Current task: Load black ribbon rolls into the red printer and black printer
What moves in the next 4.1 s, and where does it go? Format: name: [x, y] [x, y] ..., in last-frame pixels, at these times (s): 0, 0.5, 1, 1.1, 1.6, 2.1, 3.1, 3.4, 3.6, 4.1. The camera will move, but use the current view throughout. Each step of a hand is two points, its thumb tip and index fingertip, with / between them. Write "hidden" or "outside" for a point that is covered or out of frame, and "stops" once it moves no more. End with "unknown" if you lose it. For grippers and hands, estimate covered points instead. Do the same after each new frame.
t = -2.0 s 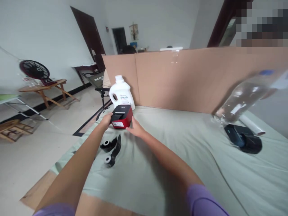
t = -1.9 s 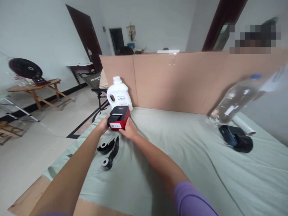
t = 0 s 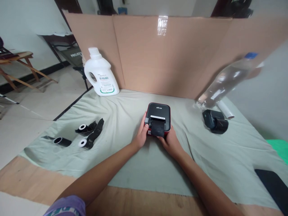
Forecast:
right hand: [158, 134]/[160, 123] [158, 135]/[162, 121] [159, 136]/[169, 119] [159, 137]/[171, 119] [159, 136]/[172, 119] [158, 136]/[171, 118] stops

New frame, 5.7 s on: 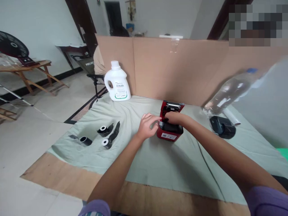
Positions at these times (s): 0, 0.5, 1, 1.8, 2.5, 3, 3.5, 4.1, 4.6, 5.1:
black ribbon roll with white core: hidden [171, 114] [101, 119] [90, 133] [95, 144] stops
black ribbon roll with white core: [106, 143] [106, 143] [106, 143] [106, 143] [109, 139] [154, 115] [162, 112] [171, 120] [168, 121] [171, 122]
left hand: [156, 123]/[161, 120] [149, 120]/[151, 117] unknown
right hand: [169, 121]/[167, 122] [168, 113]/[166, 113] [98, 116]/[103, 119] [92, 143]/[90, 138] [107, 141]/[111, 138] [155, 113]/[154, 113] [165, 114]/[164, 112] [174, 118]/[172, 119] [170, 119]/[167, 119] [182, 105]/[182, 104]

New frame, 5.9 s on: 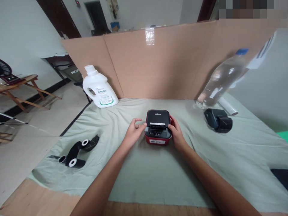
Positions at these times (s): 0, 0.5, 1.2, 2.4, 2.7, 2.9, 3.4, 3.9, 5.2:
red and black printer: [158, 127] [158, 127] [158, 128] [102, 113] stops
small black printer: [218, 120] [218, 120] [218, 120] [218, 120] [218, 120] [218, 120] [218, 121] [196, 123] [157, 129]
left hand: [147, 125]/[146, 122] [149, 124]/[148, 123] [149, 123]/[152, 121] [95, 116]/[94, 105] unknown
right hand: [168, 124]/[168, 116] [168, 125]/[168, 116] [169, 129]/[168, 118] [103, 121]/[109, 105] [117, 124]/[118, 115] [169, 133]/[167, 129] [215, 120]/[231, 116] [188, 122]/[204, 109] [166, 136]/[162, 124]

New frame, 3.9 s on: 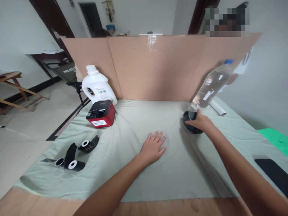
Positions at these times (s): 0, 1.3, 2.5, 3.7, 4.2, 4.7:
small black printer: [192, 122] [157, 129] [157, 129] [158, 128] stops
black ribbon roll with white core: hidden hidden hidden [158, 123] [118, 141] [93, 155]
left hand: [166, 148]/[166, 138] [145, 133]/[150, 125] [147, 130]/[150, 122] [156, 124]/[159, 123] [119, 144]/[118, 139] [98, 155]/[93, 156]
right hand: [185, 121]/[199, 109] [166, 135]/[162, 123] [156, 139]/[162, 121] [159, 137]/[164, 122] [155, 137]/[163, 121] [155, 137]/[163, 122]

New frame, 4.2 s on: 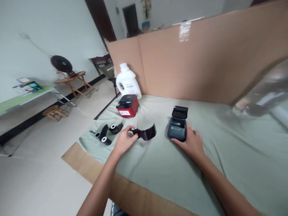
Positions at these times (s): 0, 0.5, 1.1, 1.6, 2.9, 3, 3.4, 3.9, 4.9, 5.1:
small black printer: [178, 125] [177, 126] [177, 127] [178, 119] [176, 126] [176, 125] [177, 126] [177, 128] [176, 130] [178, 132]
black ribbon roll with white core: [105, 140] [105, 140] [104, 141] [158, 130] [176, 123] [176, 123] [177, 123] hidden hidden hidden
black ribbon roll with white core: [136, 131] [117, 137] stops
left hand: [137, 134]/[137, 129] [121, 138]/[117, 138] [106, 140]/[102, 138] [161, 131]/[158, 124] [176, 140]/[171, 146] [176, 140]/[171, 146] [177, 144]/[173, 152] [177, 146]/[175, 156] [169, 124]/[169, 122] [176, 122]/[176, 124]
right hand: [173, 138]/[185, 123] [173, 137]/[184, 124] [174, 137]/[185, 124] [163, 135]/[156, 133] [179, 122]/[178, 121] [179, 121]/[180, 121] [183, 115]/[182, 113] [181, 124]/[179, 116] [186, 136]/[185, 122] [181, 144]/[183, 126]

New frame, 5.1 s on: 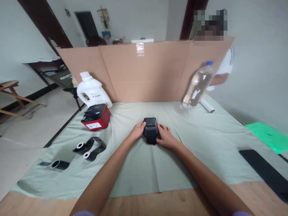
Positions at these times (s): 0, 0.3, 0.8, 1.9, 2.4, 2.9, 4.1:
red and black printer: [96, 117] [96, 117] [96, 117] [97, 117] [108, 110] [156, 123] [153, 125]
small black printer: [151, 129] [168, 123] [203, 119] [200, 118] stops
left hand: [148, 121]/[149, 123] [165, 117]/[164, 119] [198, 113]/[196, 116] [86, 116]/[88, 118] [97, 112]/[102, 113] [148, 126]/[145, 118] [142, 126]/[141, 119]
right hand: [155, 139]/[155, 123] [171, 132]/[171, 118] [207, 126]/[205, 116] [106, 129]/[108, 119] [112, 120]/[118, 107] [160, 135]/[165, 123] [156, 139]/[162, 125]

